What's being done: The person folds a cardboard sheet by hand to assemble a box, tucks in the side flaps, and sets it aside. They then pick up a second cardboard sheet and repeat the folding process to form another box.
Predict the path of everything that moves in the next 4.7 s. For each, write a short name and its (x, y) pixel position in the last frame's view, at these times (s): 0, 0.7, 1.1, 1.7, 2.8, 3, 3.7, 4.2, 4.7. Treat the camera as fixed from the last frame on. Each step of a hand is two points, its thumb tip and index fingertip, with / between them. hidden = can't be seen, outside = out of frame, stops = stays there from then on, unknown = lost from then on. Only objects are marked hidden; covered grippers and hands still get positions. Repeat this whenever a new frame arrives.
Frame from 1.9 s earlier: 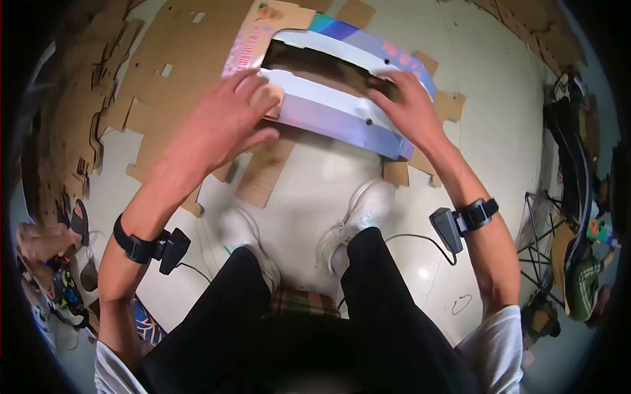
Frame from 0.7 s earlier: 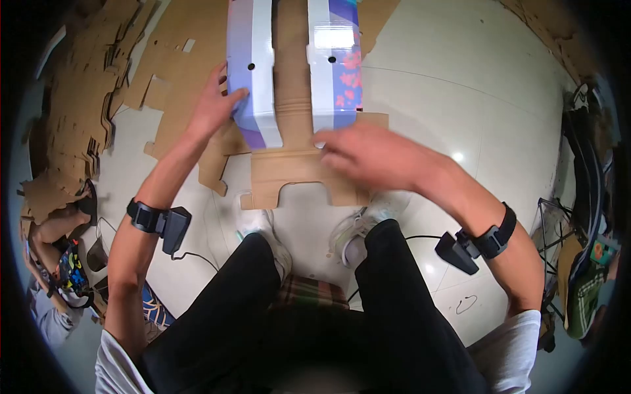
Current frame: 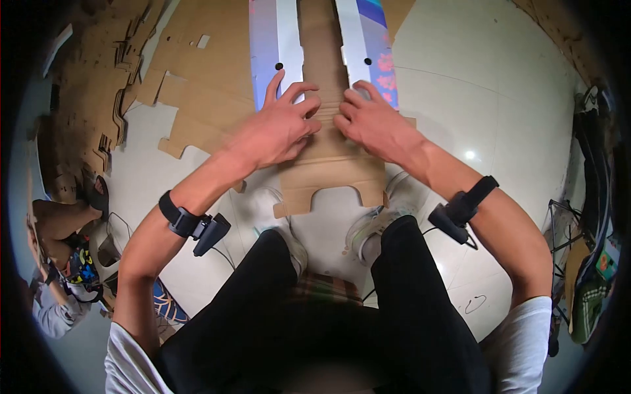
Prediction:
colorful printed cardboard fruit box: (323, 74) (323, 69) (323, 68) (332, 73) (322, 48) (322, 48) (337, 80) (340, 99) (344, 107)
left hand: (296, 143)/(304, 131) (273, 118)/(258, 80) (260, 123)/(263, 119) (267, 136)/(273, 100) (280, 94)/(258, 85) (278, 88)/(264, 88) (325, 67)/(326, 70) (288, 51)/(303, 16) (294, 68)/(311, 30)
right hand: (362, 129)/(350, 121) (406, 130)/(407, 118) (372, 142)/(377, 130) (406, 126)/(393, 104) (377, 107)/(395, 87) (382, 96)/(402, 81) (409, 100)/(427, 77) (407, 121)/(425, 99) (407, 125)/(429, 103)

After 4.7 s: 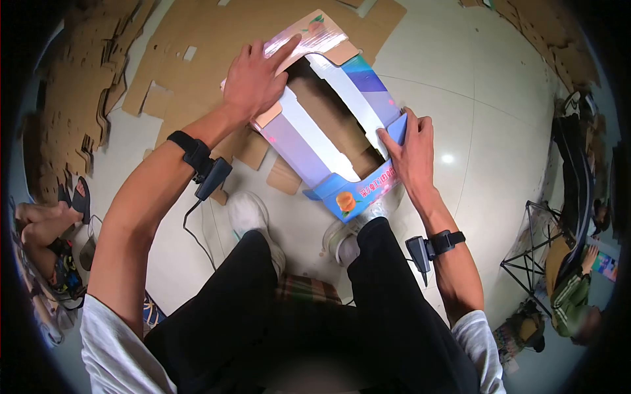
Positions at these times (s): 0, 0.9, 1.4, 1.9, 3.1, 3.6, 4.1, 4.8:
colorful printed cardboard fruit box: (325, 113) (322, 118) (314, 120) (308, 123) (313, 108) (459, 106) (519, 147) (519, 147)
colorful printed cardboard fruit box: (212, 64) (212, 64) (212, 64) (212, 64) (212, 64) (242, 85) (297, 65) (348, 55)
left hand: (278, 73)/(297, 37) (274, 72)/(294, 36) (279, 70)/(292, 35) (278, 74)/(290, 36) (260, 55)/(256, 32) (173, 128)/(161, 111) (217, 91)/(218, 67) (256, 107)/(267, 85)
right hand: (385, 131)/(408, 110) (381, 132)/(407, 107) (364, 138)/(383, 105) (316, 199)/(322, 186) (323, 145)/(341, 144) (474, 126)/(477, 125) (431, 144)/(432, 143) (406, 112)/(404, 111)

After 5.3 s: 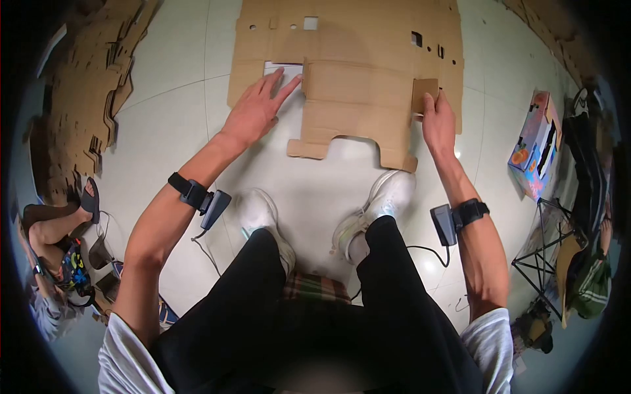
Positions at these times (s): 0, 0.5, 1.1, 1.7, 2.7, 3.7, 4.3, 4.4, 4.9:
colorful printed cardboard fruit box: (355, 49) (345, 86) (346, 91) (325, 76) (332, 81) (324, 78) stops
left hand: (271, 113)/(298, 75) (292, 169)/(303, 132) (293, 156)/(299, 138) (284, 143)/(289, 127) (288, 146)/(302, 132) (237, 144)/(246, 127) (242, 133)/(235, 126) (241, 122)/(223, 115) (245, 101)/(227, 76)
right hand: (426, 93)/(424, 96) (400, 140)/(397, 151) (431, 193)/(426, 191) (445, 166)/(428, 151) (424, 131)/(422, 125) (371, 134)/(364, 130) stops

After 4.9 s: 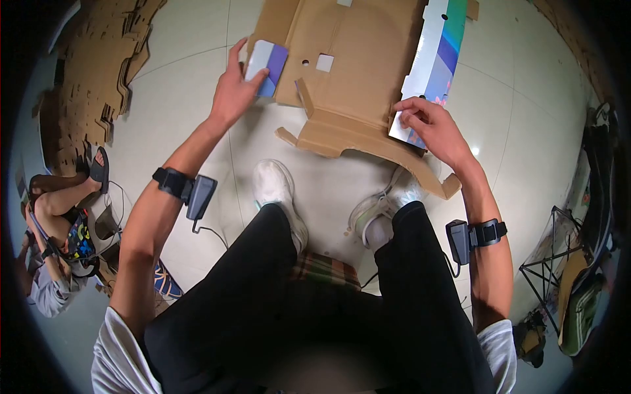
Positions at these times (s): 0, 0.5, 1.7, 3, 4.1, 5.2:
colorful printed cardboard fruit box: (363, 54) (383, 61) (386, 67) (387, 72) (367, 90) (377, 81)
left hand: (266, 68)/(247, 41) (350, 131)/(349, 126) (350, 140)/(369, 137) (350, 95)/(345, 56) (314, 108)/(288, 78) (324, 96)/(290, 52)
right hand: (407, 117)/(399, 111) (406, 120)/(398, 113) (418, 101)/(402, 101) (441, 116)/(447, 107) (401, 153)/(405, 139) (403, 139)/(419, 143)

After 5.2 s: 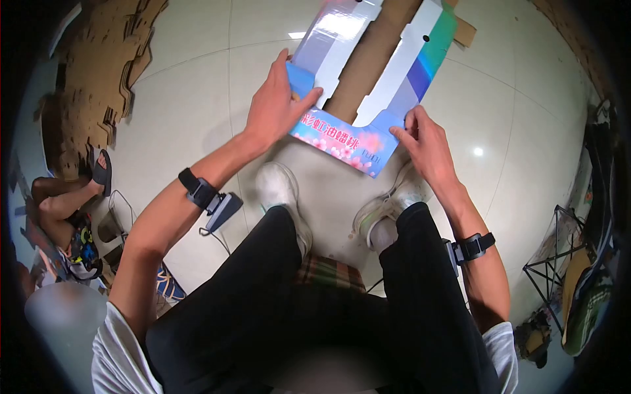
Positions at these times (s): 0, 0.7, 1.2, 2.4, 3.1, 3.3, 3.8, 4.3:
colorful printed cardboard fruit box: (367, 74) (385, 83) (392, 82) (392, 80) (399, 80) (397, 81) (388, 59) (384, 80)
left hand: (317, 89)/(285, 50) (323, 87)/(305, 48) (338, 122)/(310, 109) (407, 12)/(385, 0) outside outside outside outside
right hand: (395, 129)/(411, 132) (381, 154)/(404, 158) (434, 133)/(446, 129) (463, 42)/(471, 38) (516, 30)/(494, 25) (507, 13)/(489, 13) (537, 31)/(495, 9) (489, 53)/(475, 30)

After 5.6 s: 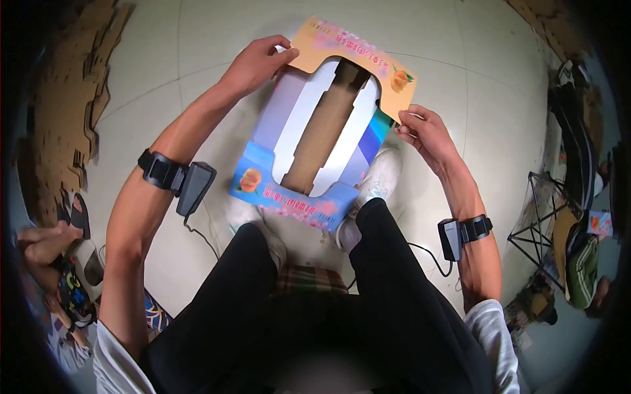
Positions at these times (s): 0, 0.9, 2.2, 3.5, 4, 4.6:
colorful printed cardboard fruit box: (325, 128) (320, 126) (343, 105) (527, 35) stops
flat die-cut cardboard sheet: hidden hidden hidden (127, 80) (281, 30) (288, 19)
left hand: (296, 50)/(289, 57) (302, 69)/(297, 46) (279, 64)/(293, 51) (255, 139)/(254, 137) (273, 99)/(287, 69) (230, 87)/(245, 59)
right hand: (402, 110)/(398, 114) (393, 112)/(408, 108) (369, 159)/(357, 116) (411, 117)/(414, 121) (419, 103)/(405, 112) (411, 76)/(408, 74)

